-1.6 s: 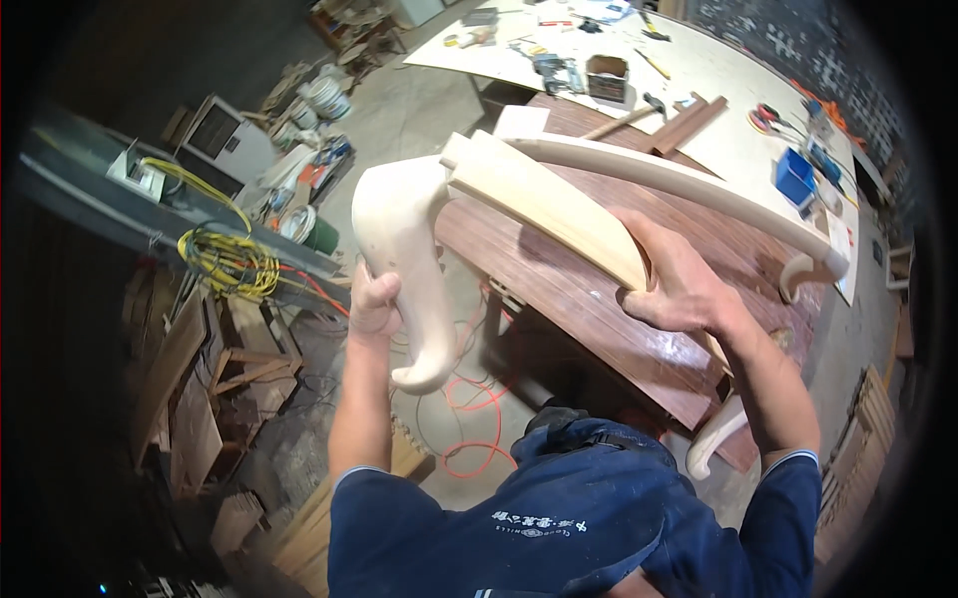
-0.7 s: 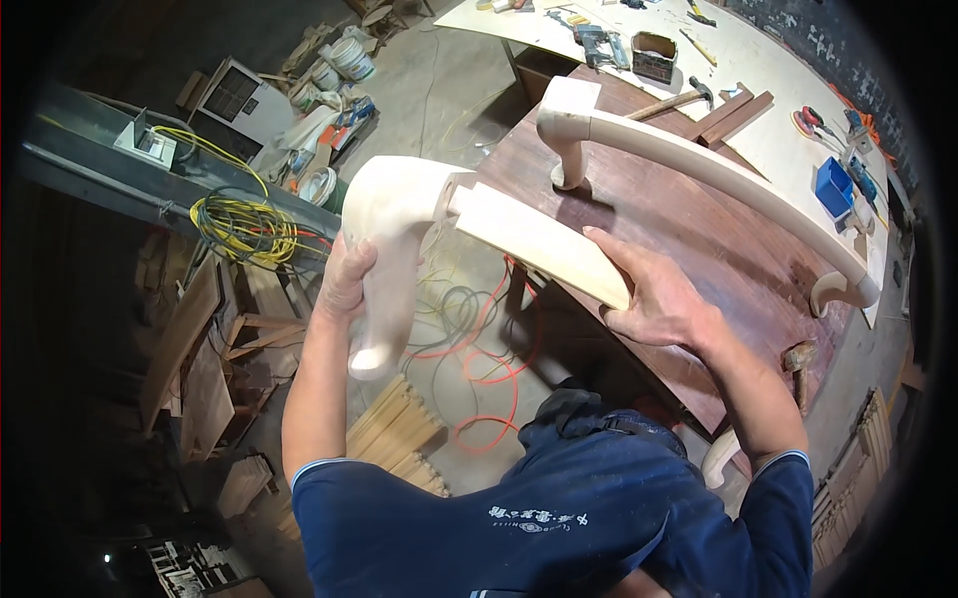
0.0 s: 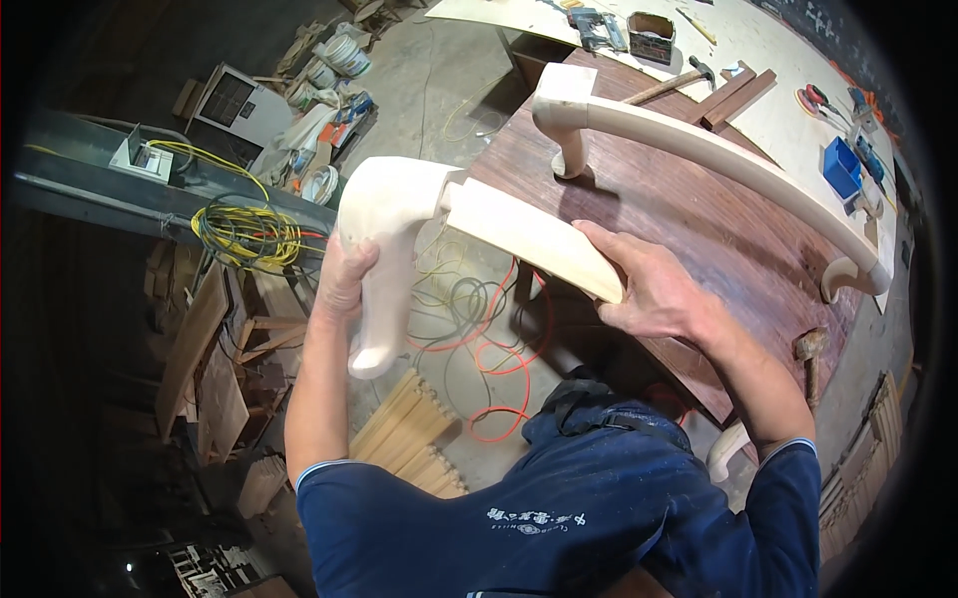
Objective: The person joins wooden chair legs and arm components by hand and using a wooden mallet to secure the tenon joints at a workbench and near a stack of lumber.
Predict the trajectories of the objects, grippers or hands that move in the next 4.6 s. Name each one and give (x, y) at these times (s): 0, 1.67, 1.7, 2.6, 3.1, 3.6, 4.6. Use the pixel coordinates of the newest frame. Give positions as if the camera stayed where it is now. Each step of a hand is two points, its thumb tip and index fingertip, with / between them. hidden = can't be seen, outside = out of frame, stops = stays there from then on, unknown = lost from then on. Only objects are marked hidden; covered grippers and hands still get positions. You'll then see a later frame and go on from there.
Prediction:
carved pale wooden chair leg: (386, 254) (396, 255) (397, 255) (420, 242) (442, 236) (458, 228) (488, 178)
curved wooden rail with attached leg: (584, 265) (586, 272) (586, 271) (597, 273) (605, 278) (659, 313) (728, 361)
left hand: (372, 248)/(394, 200) (389, 197)/(402, 165) (389, 199)/(401, 166) (430, 195)/(432, 164) (448, 198)/(448, 168) (449, 186)/(464, 172) (458, 158)/(481, 159)
right hand: (610, 296)/(581, 225) (599, 299)/(573, 232) (599, 297)/(575, 229) (626, 303)/(594, 230) (635, 312)/(606, 236) (708, 367)/(713, 311) (743, 365)/(747, 366)

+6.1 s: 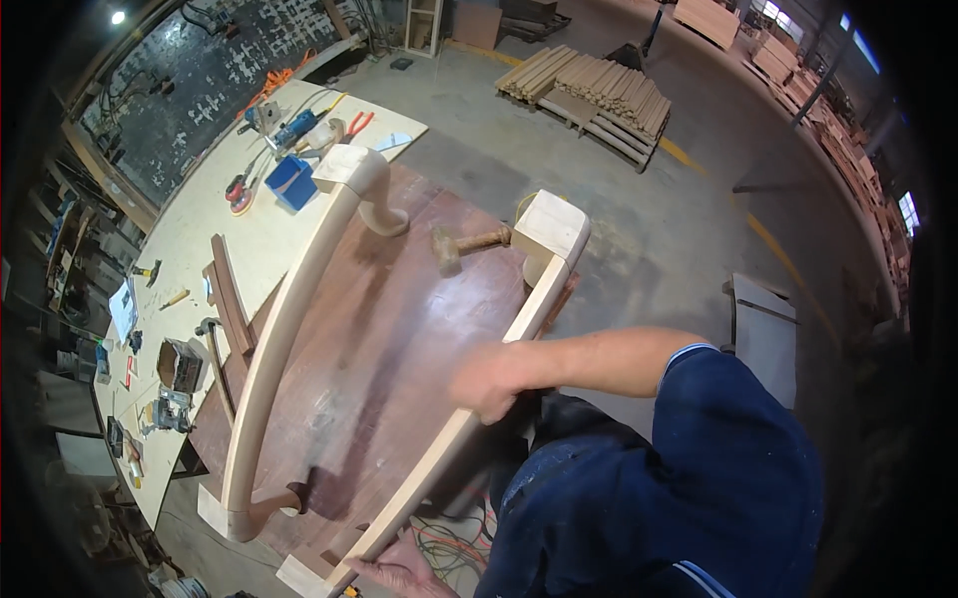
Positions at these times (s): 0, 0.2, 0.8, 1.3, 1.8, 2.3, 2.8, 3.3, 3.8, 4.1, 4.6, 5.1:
carved pale wooden chair leg: (314, 574) (331, 579) (499, 392) (564, 138) (549, 99) (527, 78) (498, 59) (465, 74) (409, 64) (446, 96) (508, 160) (568, 255)
curved wooden rail with attached leg: (479, 401) (490, 412) (661, 310) (692, 219) (647, 146) (621, 117) (583, 75) (537, 63) (486, 61) (502, 75) (583, 141) (618, 220)
left hand: (345, 554)/(359, 526) (352, 552)/(359, 533) (531, 381)/(529, 384) (644, 178)/(638, 188) (615, 119)/(613, 127) (565, 100)/(567, 105) (531, 73)/(534, 80) (512, 76)/(514, 78) (479, 45)/(477, 52) (491, 49)/(487, 56) (580, 136)/(578, 146) (616, 215)/(612, 226)
right hand: (493, 408)/(490, 402) (513, 414)/(506, 411) (693, 299)/(682, 294) (741, 252)/(726, 241) (707, 175)/(697, 172) (663, 129)/(651, 129) (614, 72)/(603, 72) (553, 49)/(546, 53) (527, 49)/(519, 53) (544, 78)/(530, 86) (546, 98)/(537, 105) (532, 177)/(522, 180)

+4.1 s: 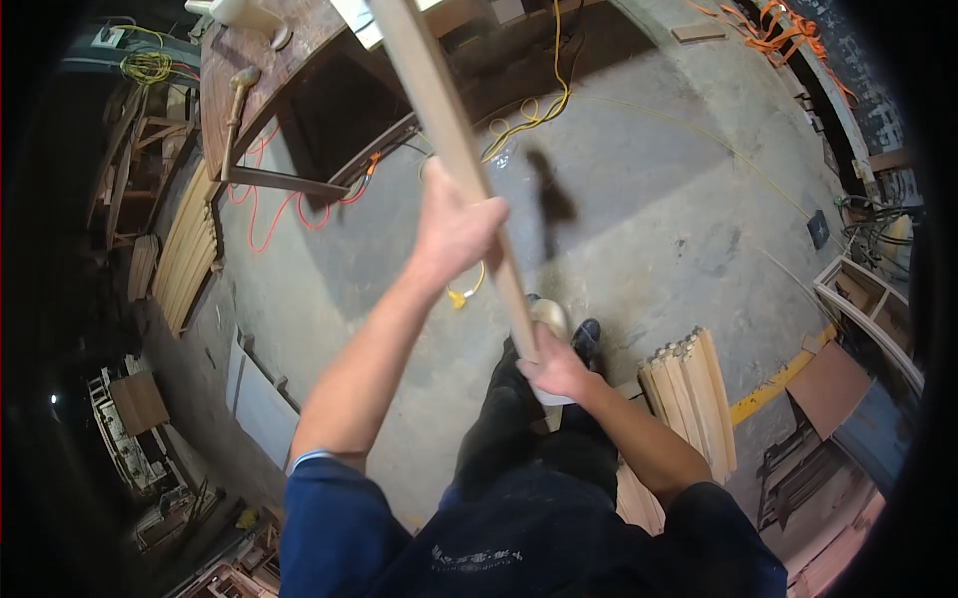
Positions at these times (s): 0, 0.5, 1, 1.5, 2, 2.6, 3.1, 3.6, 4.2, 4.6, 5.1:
carved pale wooden chair leg: (434, 86) (361, 180) (371, 268) (365, 270) (361, 271) (347, 268) (370, 265) stops
curved wooden rail with attached leg: (486, 232) (347, 312) (371, 335) (368, 336) (366, 333) (355, 302) hidden hidden hidden hidden hidden
yellow extension cord with plug: (494, 154) (494, 154) (494, 154) (490, 228) (485, 222) (504, 98) stops
left hand: (499, 202)/(465, 173) (367, 321)/(353, 304) (380, 347)/(374, 335) (375, 344)/(369, 338) (372, 345)/(368, 339) (356, 347)/(353, 341) (413, 292)/(406, 284) (426, 285)/(417, 275) (436, 276)/(425, 264) (456, 258)/(446, 244) (461, 211)/(464, 196)
right hand: (523, 365)/(532, 327) (561, 372)/(565, 352) (492, 286)/(503, 275) (458, 241)/(469, 230) (467, 232)/(469, 230) (660, 279)/(677, 266) (697, 347)/(714, 344) (700, 335)/(711, 336) (707, 330)/(714, 329) (704, 335)/(720, 336) (667, 361)/(680, 358)

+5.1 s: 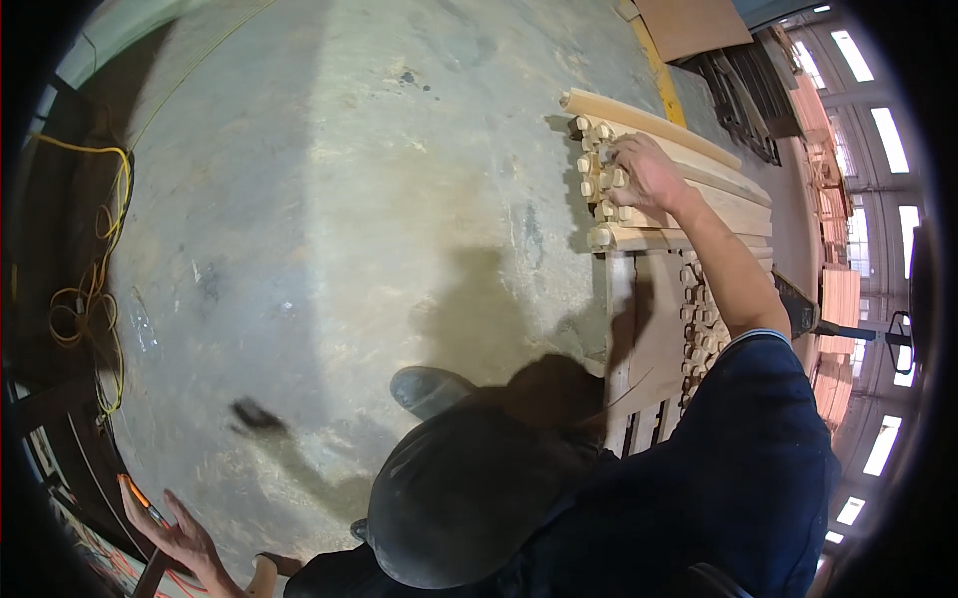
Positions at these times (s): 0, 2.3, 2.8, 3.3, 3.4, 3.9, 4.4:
curved wooden rail with tenons: (692, 191) (168, 527) (165, 552) (178, 541) (162, 531) (174, 496) hidden
left hand: (153, 496)/(121, 482) (221, 523)/(188, 522) (217, 538)/(184, 539) (219, 537)/(189, 539) (220, 544)/(189, 548) (218, 537)/(187, 538) (202, 577)/(167, 543)

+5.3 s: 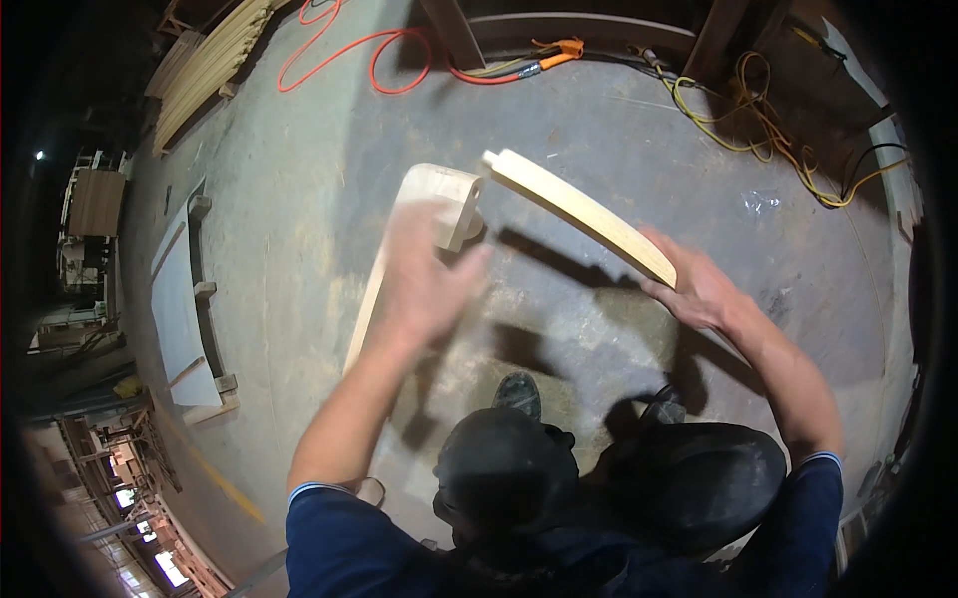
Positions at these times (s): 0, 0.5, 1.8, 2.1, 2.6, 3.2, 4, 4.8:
curved wooden rail with attached leg: (361, 332) (388, 358) (378, 351) (374, 349) (376, 343) (372, 353) (365, 365) hidden
curved wooden rail with tenons: (651, 262) (631, 276) (636, 257) (629, 258) (634, 253) (626, 245) stops
left hand: (492, 257)/(464, 211) (463, 220)/(428, 167) (461, 219)/(420, 166) stops
right hand: (645, 283)/(637, 230) (629, 301)/(614, 256) (650, 289)/(628, 244) (649, 294)/(622, 243) (660, 287)/(633, 236) (646, 275)/(624, 229) (640, 272)/(620, 225) (638, 273)/(618, 229)

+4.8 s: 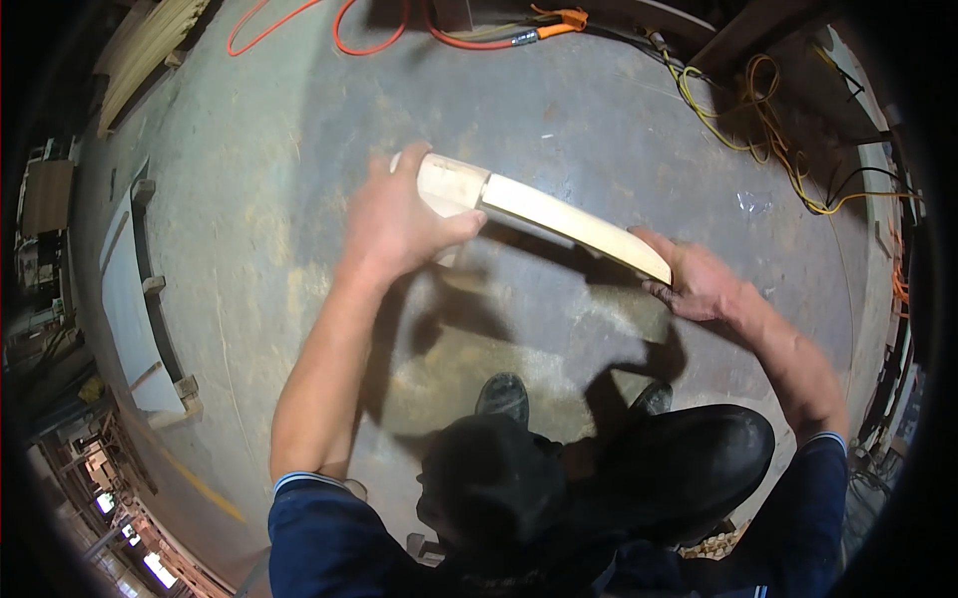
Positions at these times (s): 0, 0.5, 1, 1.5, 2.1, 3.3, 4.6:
carved pale wooden chair leg: (451, 194) (471, 207) (281, 179) (295, 178) (285, 168) hidden hidden
curved wooden rail with attached leg: hidden hidden (286, 347) (304, 326) hidden hidden outside
curved wooden rail with tenons: (651, 263) (657, 275) (552, 168) (567, 154) (597, 139) (597, 139) hidden
curved wooden rail with tenons: hidden hidden hidden hidden hidden outside (639, 587)
left hand: (470, 223)/(422, 154) (489, 245)/(440, 147) (294, 195)/(245, 151) (314, 197)/(262, 151) (314, 190)/(268, 142) (767, 359)/(778, 339) (716, 507)/(706, 517)
right hand: (651, 285)/(633, 235) (647, 287)/(630, 244) (502, 175)/(490, 147) (517, 155)/(506, 129) (783, 134)/(770, 105) (703, 566)/(674, 577) outside/(641, 593)

